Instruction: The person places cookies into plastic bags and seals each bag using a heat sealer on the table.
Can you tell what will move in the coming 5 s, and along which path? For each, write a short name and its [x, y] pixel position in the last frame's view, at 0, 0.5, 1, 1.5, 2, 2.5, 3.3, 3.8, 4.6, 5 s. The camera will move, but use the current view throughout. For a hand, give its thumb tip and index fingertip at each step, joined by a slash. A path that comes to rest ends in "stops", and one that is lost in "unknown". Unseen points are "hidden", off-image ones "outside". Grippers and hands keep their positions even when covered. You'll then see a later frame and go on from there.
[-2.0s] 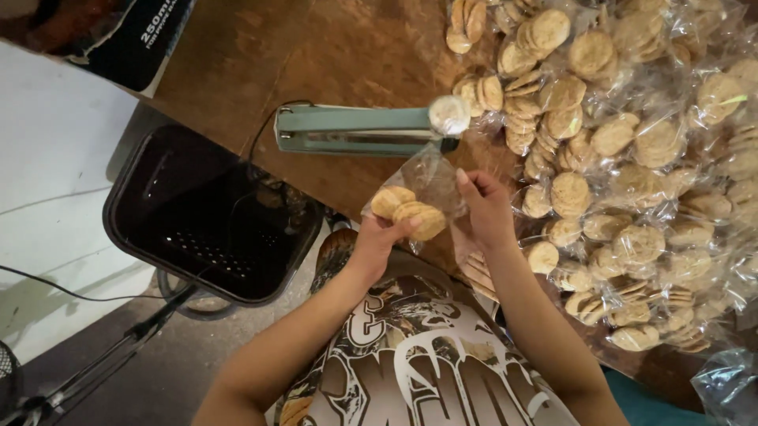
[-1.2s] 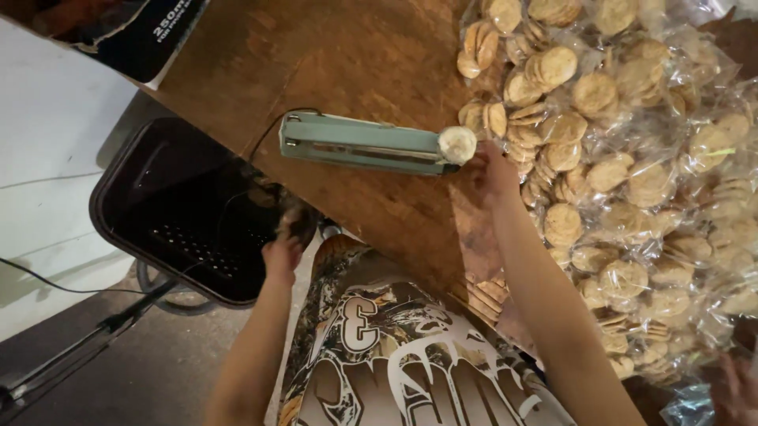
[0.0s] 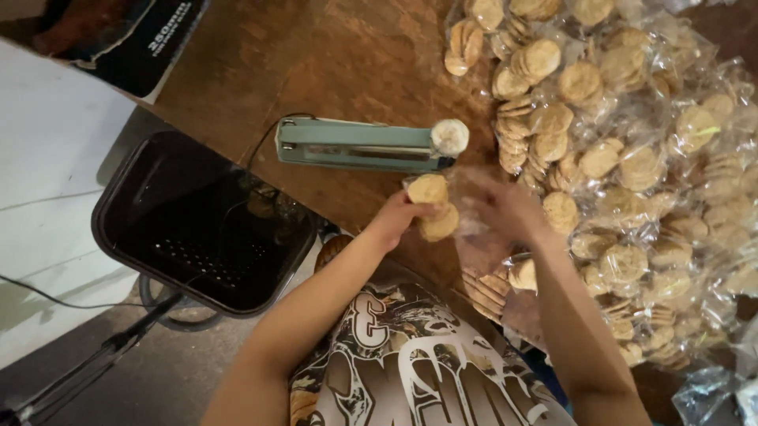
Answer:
clear bag of cookies: [435, 206] [367, 165] [368, 165] [368, 166] [367, 164] [398, 211] hidden hidden hidden hidden
clear bag of cookies: [463, 46] [463, 46] [463, 46] [463, 46] [463, 46] [463, 46] [516, 151] [448, 209] [422, 215] [437, 211]
left hand: [432, 206]/[433, 191] [365, 167]/[355, 158] [367, 167]/[361, 163] [369, 170]/[362, 164] [377, 166]/[357, 158] [403, 223]/[395, 200] [300, 218]/[308, 220] [438, 218]/[453, 202] [408, 209]/[427, 185] [427, 221]/[426, 191]
right hand: [471, 200]/[463, 166] [446, 112]/[436, 97] [421, 98]/[418, 82] [420, 100]/[423, 88] [415, 98]/[418, 86] [502, 51]/[519, 18] [561, 131]/[558, 137] [493, 227]/[488, 229] [460, 239]/[458, 212] [436, 233]/[441, 214]

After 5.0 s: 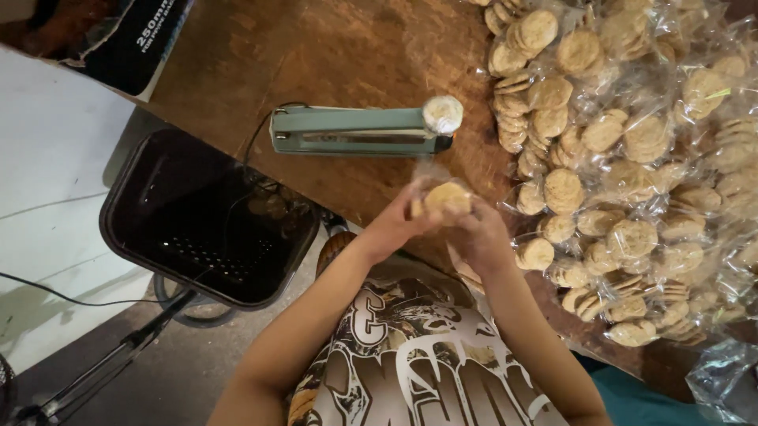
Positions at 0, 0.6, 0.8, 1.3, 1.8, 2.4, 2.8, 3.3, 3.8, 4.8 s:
clear bag of cookies: [443, 202] [449, 212] [459, 202] [413, 217] [430, 216] [425, 205] [430, 206] [435, 209] [378, 166] [369, 163]
left hand: [432, 213]/[430, 181] [427, 207]/[433, 204] [418, 202]/[420, 206] [385, 181]/[438, 191] [425, 210]/[435, 184] [406, 182]/[436, 187] [420, 190]/[436, 193] [438, 210]/[439, 193] [372, 168]/[364, 162] [366, 161]/[358, 159]
right hand: [441, 225]/[446, 205] [455, 225]/[442, 195] [459, 221]/[462, 191] [444, 246]/[442, 200] [487, 216]/[485, 208] [472, 223]/[470, 216] [475, 223]/[476, 225] [471, 213]/[472, 212] [465, 96]/[460, 74] [414, 90]/[419, 54]

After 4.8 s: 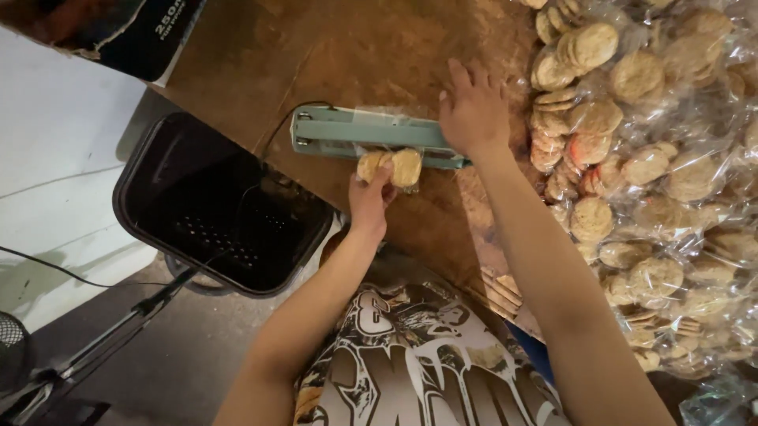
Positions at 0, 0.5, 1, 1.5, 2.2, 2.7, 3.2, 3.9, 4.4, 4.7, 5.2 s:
clear bag of cookies: [390, 167] [384, 163] [416, 201] [297, 223] hidden hidden hidden hidden hidden hidden hidden
clear bag of cookies: [587, 46] [587, 46] [587, 46] [556, 112] [466, 232] [465, 227] [401, 171] [383, 171] [383, 174] [383, 173] [422, 197]
left hand: [386, 164]/[378, 161] [387, 163]/[379, 162] [418, 210]/[409, 192] [297, 225]/[302, 227] [465, 235]/[468, 188] [467, 223]/[471, 203] [397, 168]/[385, 161] [377, 163]/[371, 160] [377, 165]/[371, 161] [385, 167]/[370, 165] [427, 195]/[416, 177]
right hand: [445, 96]/[454, 59] [439, 95]/[448, 69] [605, 68]/[620, 65] [625, 94]/[630, 99] [498, 258]/[497, 253] [491, 235]/[486, 198] [548, 124]/[553, 96] [433, 100]/[438, 67] [436, 104]/[437, 79] [434, 104]/[435, 85] [637, 90]/[696, 50]

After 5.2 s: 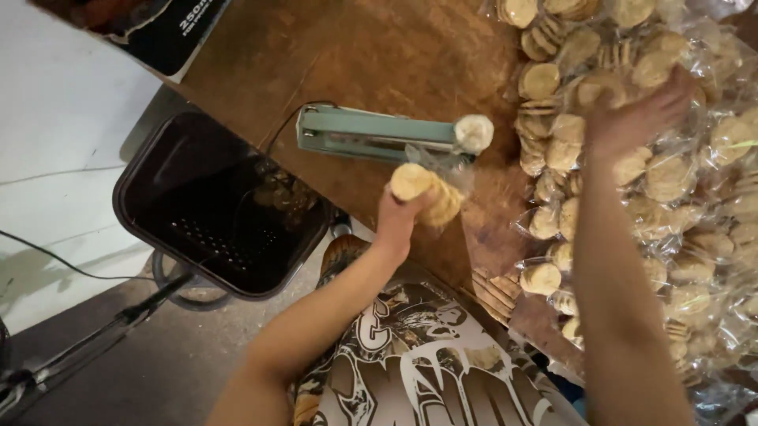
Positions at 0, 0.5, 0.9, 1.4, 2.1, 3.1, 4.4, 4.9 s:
clear bag of cookies: [426, 193] [296, 224] hidden hidden hidden hidden hidden hidden
clear bag of cookies: [599, 93] [618, 111] [537, 187] [483, 232] [464, 226] [489, 212] [439, 190] [386, 170]
clear bag of cookies: [565, 142] [551, 151] [507, 173] stops
left hand: [430, 191]/[420, 175] [300, 221]/[290, 215] [365, 208]/[349, 208] [467, 232]/[493, 217] [455, 215]/[470, 206] [471, 221]/[484, 198] [431, 179]/[431, 172] [379, 165]/[375, 163]
right hand: [629, 99]/[682, 62] [665, 118]/[661, 116] [561, 179]/[574, 186] [523, 272]/[520, 272] [519, 252]/[494, 221] [530, 223]/[520, 202] [526, 146]/[524, 121] [437, 108]/[432, 85]

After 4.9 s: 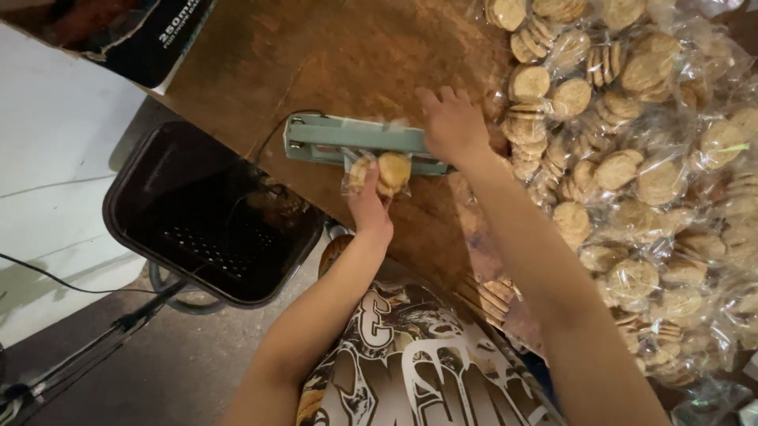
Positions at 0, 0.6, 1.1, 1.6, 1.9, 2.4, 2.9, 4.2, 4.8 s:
clear bag of cookies: [379, 173] [386, 173] [384, 173] [387, 171] [393, 210] [269, 230] hidden hidden hidden
clear bag of cookies: [498, 175] [498, 175] [498, 175] [498, 175] [498, 175] [498, 175] [498, 217] [376, 176] [379, 171]
left hand: [372, 168]/[368, 165] [378, 170]/[382, 170] [381, 175]/[378, 173] [396, 174]/[380, 165] [398, 223]/[384, 204] [274, 229]/[269, 235] [413, 223]/[420, 221] [367, 171]/[361, 166] [370, 168]/[371, 167]
right hand: [429, 111]/[423, 88] [437, 108]/[435, 79] [436, 108]/[434, 85] [503, 100]/[499, 77] [532, 205]/[541, 195] [529, 188]/[557, 185] [509, 208]/[512, 212] [431, 133]/[422, 109] [427, 111]/[427, 80]

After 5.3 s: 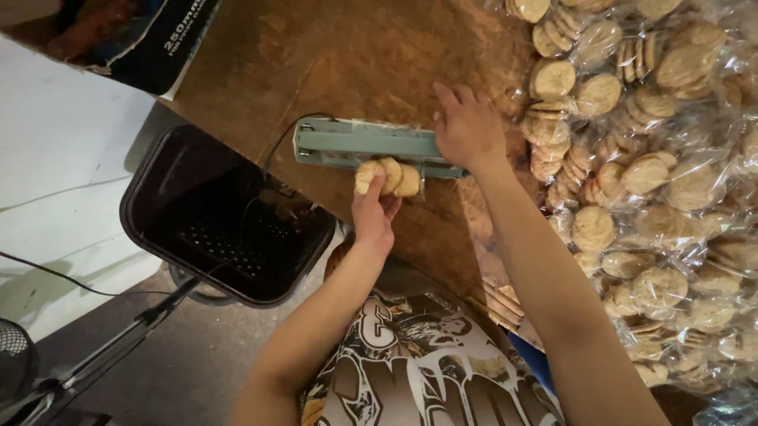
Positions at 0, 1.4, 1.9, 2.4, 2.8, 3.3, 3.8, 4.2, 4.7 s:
clear bag of cookies: [387, 178] [272, 220] hidden hidden hidden hidden hidden hidden hidden
clear bag of cookies: [546, 124] [546, 124] [556, 166] [473, 230] [448, 230] [465, 244] [403, 177] [381, 177] [385, 174]
left hand: [378, 173]/[376, 169] [273, 228]/[279, 230] [432, 245]/[446, 241] [465, 234]/[473, 212] [450, 225]/[458, 211] [467, 253]/[471, 226] [401, 178]/[389, 170] [381, 175]/[370, 169] [388, 176]/[380, 169]
right hand: [439, 118]/[438, 83] [549, 172]/[577, 154] [597, 157]/[602, 183] [516, 266]/[516, 247] [497, 254]/[484, 250] [486, 244]/[481, 209] [553, 107]/[549, 87] [433, 118]/[428, 101] [435, 114]/[437, 103]

